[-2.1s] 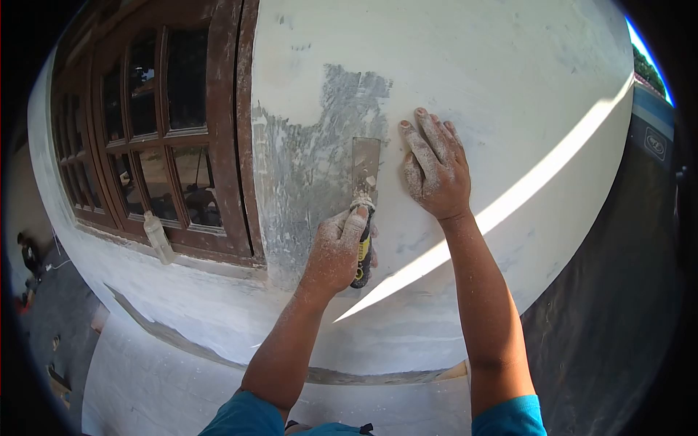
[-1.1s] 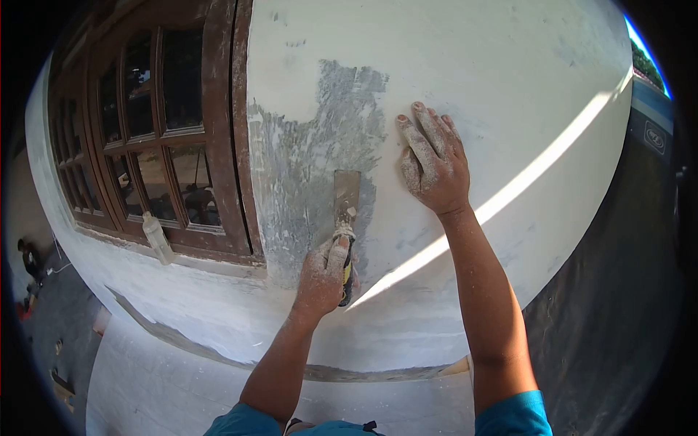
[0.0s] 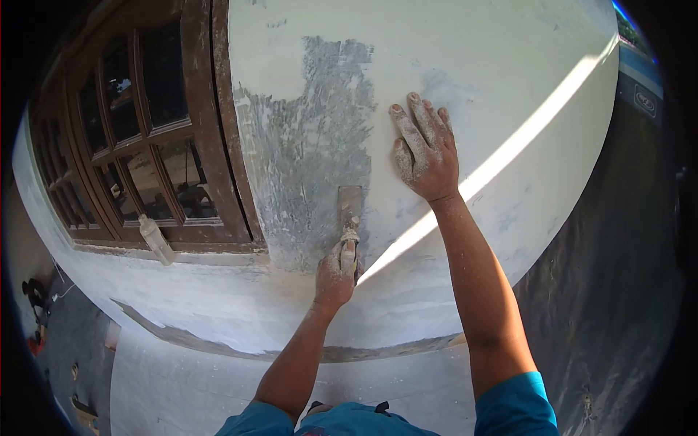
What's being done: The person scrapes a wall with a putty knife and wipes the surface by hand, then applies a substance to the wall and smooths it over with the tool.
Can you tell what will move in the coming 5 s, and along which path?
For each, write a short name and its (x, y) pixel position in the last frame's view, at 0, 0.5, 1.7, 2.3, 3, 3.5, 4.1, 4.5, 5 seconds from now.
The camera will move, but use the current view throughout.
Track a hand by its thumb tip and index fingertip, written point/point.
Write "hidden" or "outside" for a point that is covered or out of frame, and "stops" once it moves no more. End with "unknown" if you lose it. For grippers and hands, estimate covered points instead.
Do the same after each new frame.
putty knife with black and yellow handle: (350, 235) (349, 280) (366, 294) (367, 293) (367, 301) (367, 293) (371, 293) (362, 301) (362, 292)
left hand: (349, 243)/(356, 255) (349, 287)/(354, 291) (367, 298)/(372, 303) (367, 298)/(374, 302) (368, 303)/(373, 306) (368, 297)/(375, 307) (329, 274)/(352, 260) stops
right hand: (403, 138)/(394, 107) (387, 222)/(391, 197) (396, 267)/(406, 248) (396, 268)/(407, 248) (398, 269)/(407, 249) (381, 296)/(374, 294) (372, 299)/(364, 301) (364, 305)/(354, 306) (363, 296)/(353, 297)

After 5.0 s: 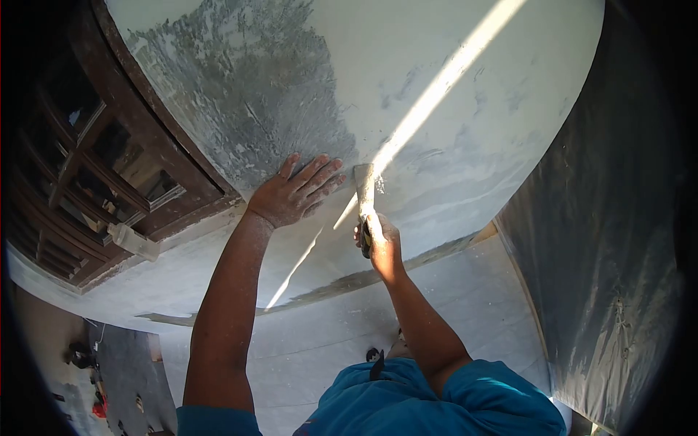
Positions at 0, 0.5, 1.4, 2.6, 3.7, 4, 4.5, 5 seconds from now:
putty knife with black and yellow handle: (366, 210) (371, 215) (380, 215) (377, 201) (378, 202) (377, 190) (380, 219) (380, 209)
right hand: (369, 215)/(358, 219) (375, 219)/(366, 226) (383, 219)/(376, 220) (380, 209)/(372, 214) (380, 209)/(373, 214) (382, 193)/(372, 203) (383, 223)/(376, 225) (383, 213)/(375, 219)

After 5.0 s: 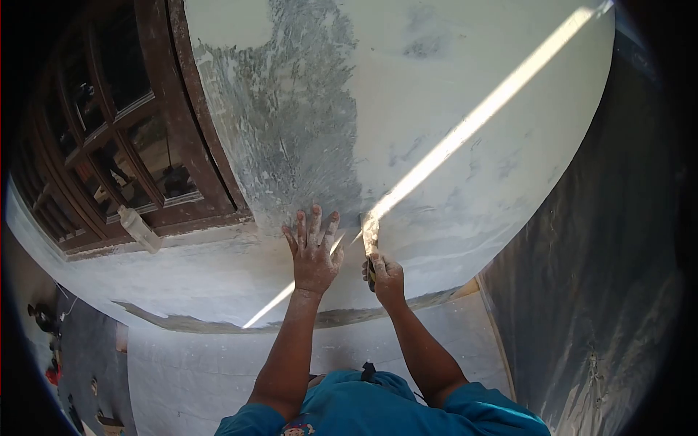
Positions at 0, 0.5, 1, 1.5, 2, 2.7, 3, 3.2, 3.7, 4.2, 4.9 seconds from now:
putty knife with black and yellow handle: (372, 252) (365, 261) (369, 269) (367, 254) (368, 255) (370, 248) (367, 251) (368, 266) (364, 261) (367, 252) (374, 253)
left hand: (338, 248)/(336, 215) (359, 278)/(357, 267) (370, 274)/(378, 277) (371, 263)/(379, 275) (371, 259)/(380, 272) (372, 253)/(380, 264) (370, 260)/(377, 270) (370, 267)/(378, 278) (367, 267)/(375, 278) (370, 259)/(377, 272) (377, 259)/(387, 272)
right hand: (374, 255)/(365, 260) (367, 267)/(361, 271) (378, 264)/(379, 260) (402, 203)/(393, 190) stops

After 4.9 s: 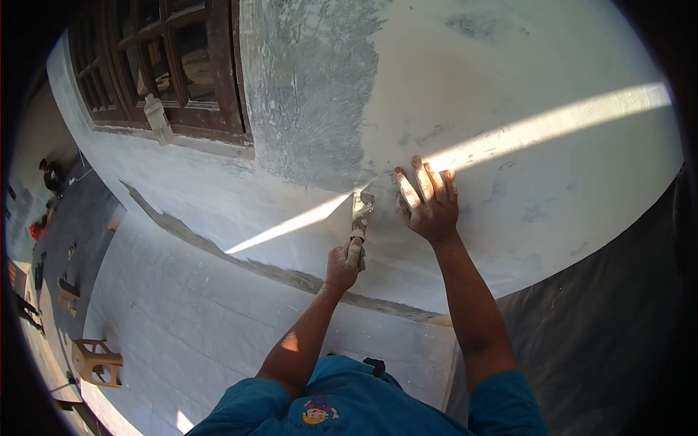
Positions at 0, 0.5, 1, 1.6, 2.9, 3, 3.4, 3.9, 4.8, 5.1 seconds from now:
putty knife with black and yellow handle: (358, 232) (358, 236) (357, 232) (355, 226) (362, 215) (361, 226) (364, 212) (363, 221) (361, 215) (361, 212)
left hand: (357, 240)/(362, 258) (359, 242)/(365, 259) (356, 239)/(361, 257) (354, 230)/(360, 251) (363, 223)/(365, 243) (360, 231)/(366, 249) (365, 219)/(371, 233) (364, 223)/(370, 244) (360, 220)/(365, 243) (361, 218)/(363, 239)

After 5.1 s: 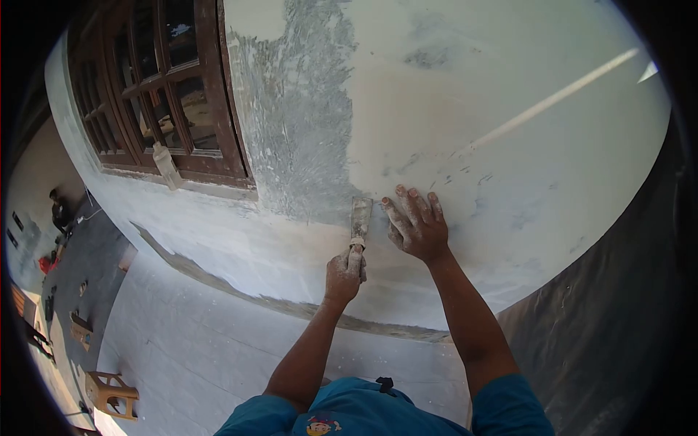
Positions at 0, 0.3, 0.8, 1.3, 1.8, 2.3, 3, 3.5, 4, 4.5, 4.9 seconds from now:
putty knife with black and yellow handle: (358, 241) (356, 235) (359, 243) (350, 235) (350, 232) (354, 241) (353, 233) (356, 236) (352, 235) (348, 222) (345, 230)
left hand: (358, 246)/(362, 265) (356, 244)/(360, 262) (340, 224)/(337, 206) (321, 199)/(339, 181) unknown
right hand: (392, 220)/(386, 199) (388, 235)/(385, 211) (355, 257)/(356, 249) (344, 243)/(337, 250) (347, 241)/(336, 249) (352, 245)/(342, 252) (349, 240)/(339, 249) (354, 242)/(345, 255) (348, 242)/(342, 249) (343, 229)/(332, 236) (342, 234)/(330, 240)

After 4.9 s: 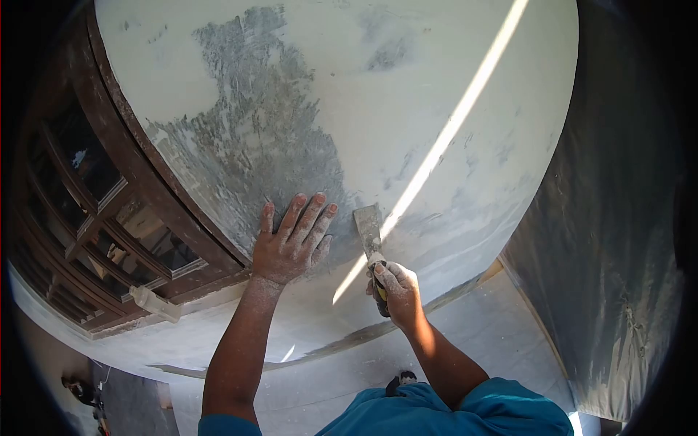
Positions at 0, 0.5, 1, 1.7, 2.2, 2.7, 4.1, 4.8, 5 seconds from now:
putty knife with black and yellow handle: (376, 258) (379, 251) (385, 255) (386, 246) (387, 256) (380, 246) (379, 246) (380, 238) (383, 245)
right hand: (377, 264)/(368, 275) (382, 259)/(372, 271) (386, 259)/(382, 271) (391, 255)/(386, 267) (391, 264)/(385, 273) (382, 255)/(375, 266) stops

